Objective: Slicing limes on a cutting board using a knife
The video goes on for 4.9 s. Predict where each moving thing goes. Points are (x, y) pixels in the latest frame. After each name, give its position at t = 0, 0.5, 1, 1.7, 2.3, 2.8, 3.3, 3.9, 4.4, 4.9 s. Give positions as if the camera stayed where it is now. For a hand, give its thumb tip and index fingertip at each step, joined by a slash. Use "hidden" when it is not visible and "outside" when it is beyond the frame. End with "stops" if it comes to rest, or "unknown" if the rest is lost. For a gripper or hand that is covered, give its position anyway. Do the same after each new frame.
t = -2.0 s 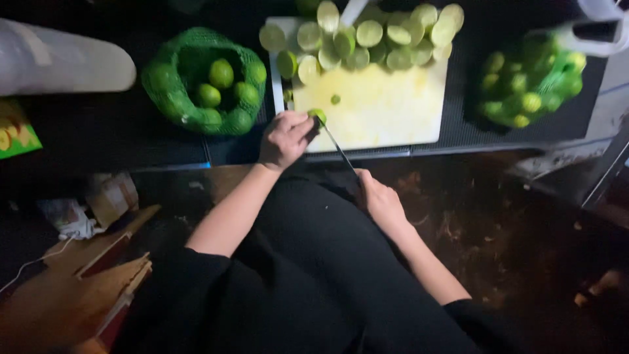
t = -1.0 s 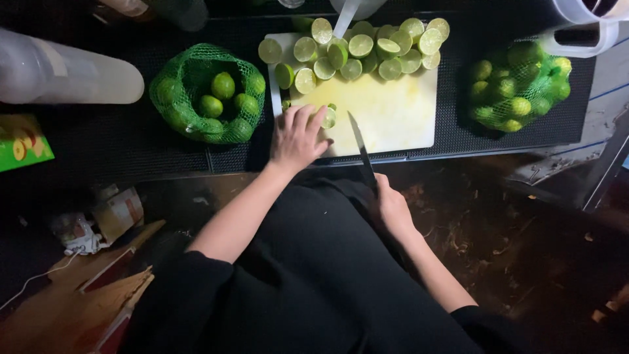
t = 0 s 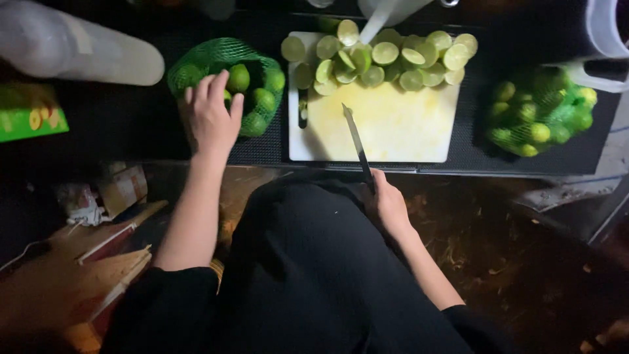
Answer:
kitchen knife: (359, 148) (350, 148) (360, 160) (377, 150) (322, 152) (360, 164) (346, 138) (385, 155) (389, 153) (376, 140)
green lime: (238, 78) (236, 81) (333, 125) (327, 128) (295, 148) (342, 131) (346, 129) (359, 124) (326, 45) hidden
left hand: (243, 96)/(230, 73) (250, 93)/(237, 78) (337, 136)/(337, 125) (330, 139)/(325, 127) (299, 157)/(291, 146) (339, 137)/(342, 131) (342, 138)/(342, 131) (368, 136)/(363, 112) (326, 57)/(325, 24) (228, 81)/(232, 69)
right hand: (361, 188)/(366, 174) (359, 191)/(360, 172) (375, 205)/(373, 189) (371, 189)/(379, 171) (325, 192)/(327, 156) (368, 212)/(370, 188) (358, 186)/(354, 170) (380, 199)/(386, 182) (383, 189)/(391, 174) (373, 181)/(379, 165)

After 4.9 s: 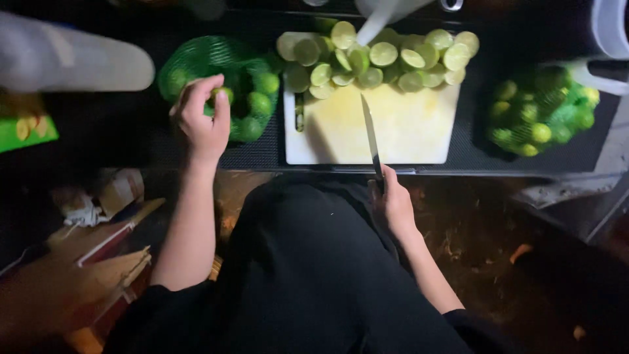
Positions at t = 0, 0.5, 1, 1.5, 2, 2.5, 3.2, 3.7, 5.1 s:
kitchen knife: (374, 144) (332, 139) (363, 157) (340, 144) (356, 162) (402, 168) (460, 152) (370, 140) (362, 152)
green lime: (222, 96) (220, 89) (332, 122) (334, 125) (346, 129) (354, 130) hidden hidden hidden
green lime: hidden hidden hidden hidden hidden hidden hidden (247, 90) (362, 133)
left hand: (220, 90)/(224, 78) (228, 103)/(211, 87) (337, 133)/(335, 120) (330, 134)/(333, 132) (337, 141)/(339, 115) (370, 143)/(368, 116) (415, 144)/(428, 126) (252, 93)/(247, 78) (357, 144)/(359, 136)
right hand: (371, 185)/(377, 169) (346, 186)/(346, 167) (367, 207)/(370, 185) (353, 195)/(356, 179) (361, 206)/(366, 185) (395, 209)/(402, 196) (454, 189)/(460, 174) (389, 182)/(386, 162) (371, 197)/(369, 180)

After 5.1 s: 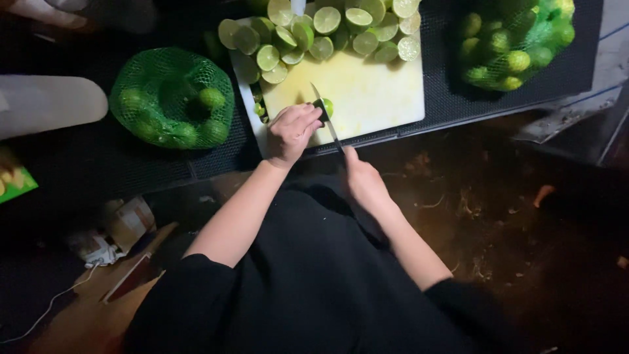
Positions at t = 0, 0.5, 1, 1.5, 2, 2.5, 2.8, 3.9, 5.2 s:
kitchen knife: (331, 129) (352, 142) (415, 128) (394, 123) (327, 138) (352, 121) (338, 126) (342, 119) (333, 142)
green lime: (322, 109) (337, 108) (368, 63) hidden hidden hidden hidden hidden hidden
green lime: (210, 98) (210, 98) (210, 98) (210, 98) (213, 98) (288, 108) (295, 114) (274, 126) (288, 122)
left hand: (321, 122)/(320, 113) (329, 121)/(325, 95) (375, 81)/(375, 50) (335, 128)/(324, 111) (218, 100)/(202, 83) (296, 118)/(284, 106) (299, 123)/(294, 111) (284, 126)/(263, 113) (298, 125)/(287, 122)
right hand: (351, 173)/(346, 157) (365, 187)/(363, 168) (420, 173)/(422, 160) (422, 162)/(416, 143) (363, 161)/(357, 148) (382, 159)/(382, 142) (377, 154)/(370, 140) (376, 152)/(375, 141) (374, 167)/(364, 152)

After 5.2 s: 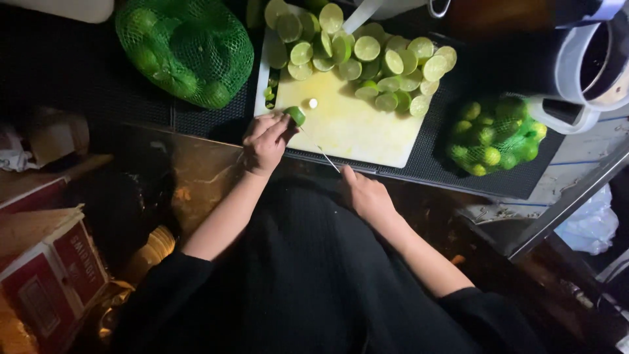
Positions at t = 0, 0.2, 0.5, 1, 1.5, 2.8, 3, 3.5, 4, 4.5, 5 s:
kitchen knife: (322, 152) (309, 140) (308, 138) (362, 146) (366, 149) (288, 128) (283, 130) (309, 148) (305, 153) (301, 148) (297, 158)
green lime: (293, 117) (293, 115) (292, 112) (310, 101) hidden hidden hidden hidden hidden hidden hidden
green lime: hidden hidden hidden hidden hidden (196, 97) (194, 94) (246, 127) (272, 120) stops
left hand: (300, 124)/(292, 117) (293, 123)/(289, 117) (283, 115)/(278, 99) (318, 111)/(308, 86) (321, 112)/(321, 91) (213, 103)/(222, 95) (220, 101)/(212, 74) (275, 136)/(265, 109) (283, 131)/(280, 115) (281, 125)/(280, 114) (280, 130)/(276, 118)
right hand: (349, 190)/(345, 173) (329, 170)/(327, 154) (334, 179)/(334, 164) (364, 185)/(369, 174) (367, 188)/(372, 175) (299, 170)/(305, 156) (292, 171)/(300, 159) (303, 185)/(313, 175) (303, 199)/(310, 181) (313, 193)/(313, 174) (303, 205)/(308, 186)

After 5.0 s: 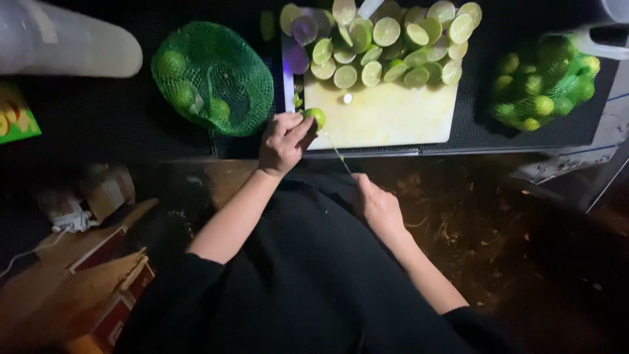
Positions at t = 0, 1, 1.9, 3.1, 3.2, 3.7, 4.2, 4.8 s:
kitchen knife: (338, 154) (356, 157) (363, 125) (373, 132) (370, 132) (366, 142) (363, 145) (398, 130)
green lime: (313, 119) (325, 95) stops
green lime: (218, 109) (218, 109) (222, 113) (329, 127) (332, 123) (334, 121) (321, 131) (347, 108)
left hand: (318, 130)/(313, 119) (321, 127)/(315, 98) (239, 106)/(234, 95) (335, 137)/(329, 124) (335, 134)/(334, 125) (332, 133)/(332, 139) (329, 137)/(315, 121) (360, 118)/(350, 97)
right hand: (356, 199)/(356, 180) (369, 191)/(368, 176) (384, 166)/(386, 153) (391, 167)/(394, 152) (400, 170)/(399, 155) (410, 167)/(395, 150) (405, 169)/(397, 157) (411, 167)/(417, 160)

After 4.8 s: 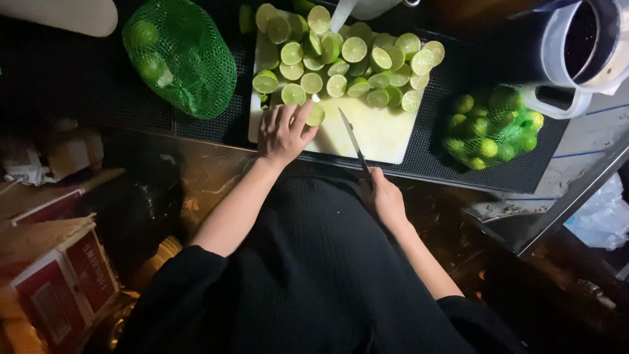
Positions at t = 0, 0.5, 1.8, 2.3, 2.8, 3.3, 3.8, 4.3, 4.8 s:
kitchen knife: (356, 146) (363, 143) (323, 110) (306, 122) (308, 112) (247, 73) (339, 6) outside (239, 36)
open green mesh bag: (180, 59) (180, 59) (180, 59) (172, 61) (172, 81) (213, 144) (235, 132) (275, 80) (223, 96)
green lime: (313, 115) (317, 96) hidden hidden hidden hidden hidden hidden hidden
pair of green limes: (146, 50) (146, 50) (146, 50) (146, 52) (148, 77) (175, 146) (154, 178) (165, 157) (166, 111)
small white label: (164, 78) (164, 78) (164, 78) (163, 91) (163, 107) (173, 177) (105, 136) (105, 136) (85, 136)
left hand: (318, 125)/(310, 103) (322, 98)/(328, 81) (105, 92)/(110, 79) (163, 53)/(135, 24) (139, 60)/(129, 49) (151, 142)/(178, 125) (115, 168)/(135, 178) (140, 138)/(152, 136) (184, 116)/(169, 103)
right hand: (361, 183)/(368, 177) (366, 181)/(372, 173) (330, 148)/(336, 138) (318, 158)/(322, 146) (309, 159)/(316, 147) (250, 131)/(262, 88) (316, 98)/(348, 58) (336, 76)/(361, 38) (263, 112)/(259, 91)

